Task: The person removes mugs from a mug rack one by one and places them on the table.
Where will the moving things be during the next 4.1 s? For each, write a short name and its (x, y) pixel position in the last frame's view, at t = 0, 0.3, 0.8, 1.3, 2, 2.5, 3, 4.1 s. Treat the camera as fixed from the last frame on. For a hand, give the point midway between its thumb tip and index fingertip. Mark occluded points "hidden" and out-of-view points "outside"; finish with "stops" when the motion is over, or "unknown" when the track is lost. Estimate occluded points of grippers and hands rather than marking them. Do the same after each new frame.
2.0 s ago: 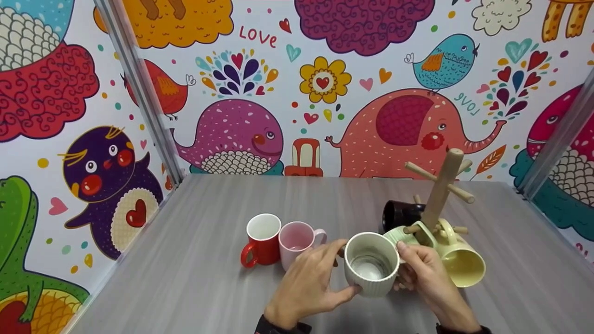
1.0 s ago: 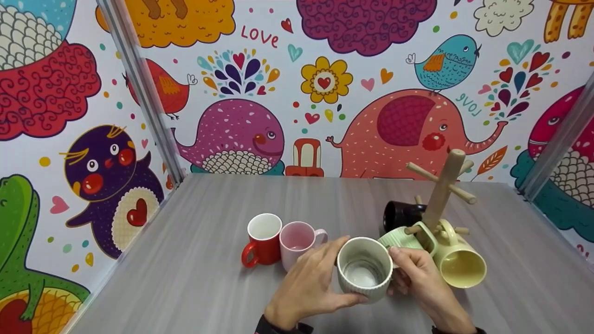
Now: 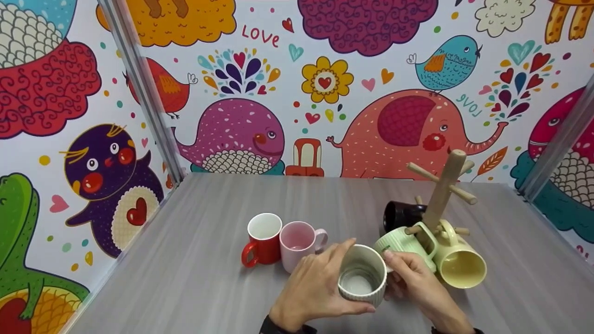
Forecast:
off-white ribbed mug: (361, 276) (359, 276) (357, 276) (352, 271) (345, 267) (344, 267) (343, 268) (339, 266)
left hand: (366, 278) (367, 278) (364, 278) (359, 273) (352, 266) (351, 268) (351, 270) (343, 266)
right hand: (392, 271) (389, 273) (383, 275) (389, 260) (402, 252) (401, 263) (406, 270) (407, 270)

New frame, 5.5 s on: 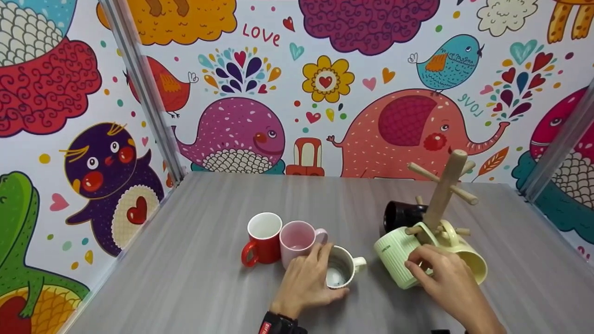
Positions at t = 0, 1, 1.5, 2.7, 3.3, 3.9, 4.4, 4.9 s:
right hand: (407, 269) (407, 269) (407, 269) (410, 268) (433, 255) (440, 244) (430, 243) (427, 244)

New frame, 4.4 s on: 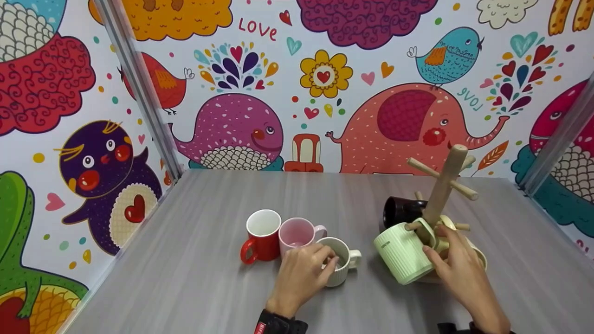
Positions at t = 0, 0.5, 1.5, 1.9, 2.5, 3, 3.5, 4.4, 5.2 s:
light green ribbed mug: (404, 253) (402, 253) (400, 250) (400, 251) (393, 251) (391, 253) stops
right hand: (430, 238) (427, 239) (422, 240) (421, 240) (415, 242) (416, 246) (421, 253) (435, 255) (438, 258)

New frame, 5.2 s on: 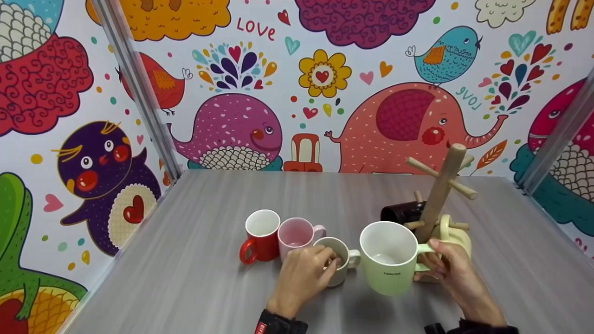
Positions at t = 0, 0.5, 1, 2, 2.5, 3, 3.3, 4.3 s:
light green ribbed mug: (389, 257) (388, 256) (386, 260) (387, 263) (385, 264) (383, 263) (381, 264) (372, 264)
left hand: (334, 264) (334, 265) (334, 265) (346, 265) (354, 269) (356, 268) (358, 268) (362, 266)
right hand: (437, 257) (437, 258) (437, 260) (435, 259) (434, 260) (431, 259) (429, 260) (419, 259)

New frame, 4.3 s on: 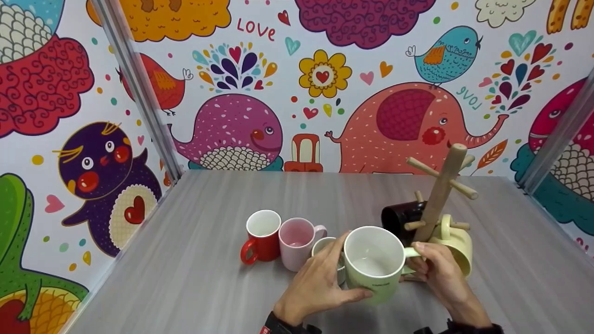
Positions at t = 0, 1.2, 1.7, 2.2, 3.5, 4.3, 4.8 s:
light green ribbed mug: (373, 264) (363, 267) (363, 269) (361, 269) (353, 270) (339, 277) (310, 276)
left hand: (363, 266) (364, 268) (366, 270) (363, 269) (354, 269) (339, 276) (310, 273)
right hand: (420, 259) (409, 269) (409, 270) (406, 270) (396, 266) (399, 254) (402, 253)

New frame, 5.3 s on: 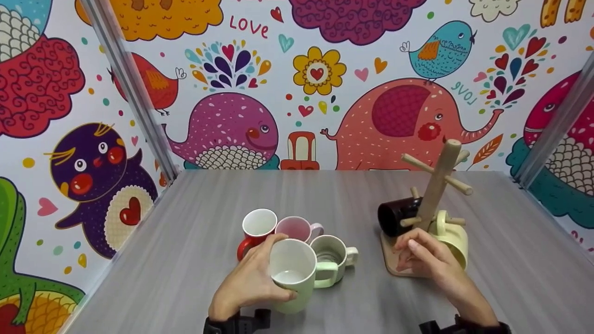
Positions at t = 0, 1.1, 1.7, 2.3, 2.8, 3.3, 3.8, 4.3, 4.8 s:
light green ribbed mug: (291, 274) (275, 275) (268, 276) (263, 276) (264, 276) (262, 273) (261, 270) stops
left hand: (291, 270) (277, 271) (269, 273) (265, 273) (265, 272) (264, 269) (264, 269) (259, 265) (265, 258)

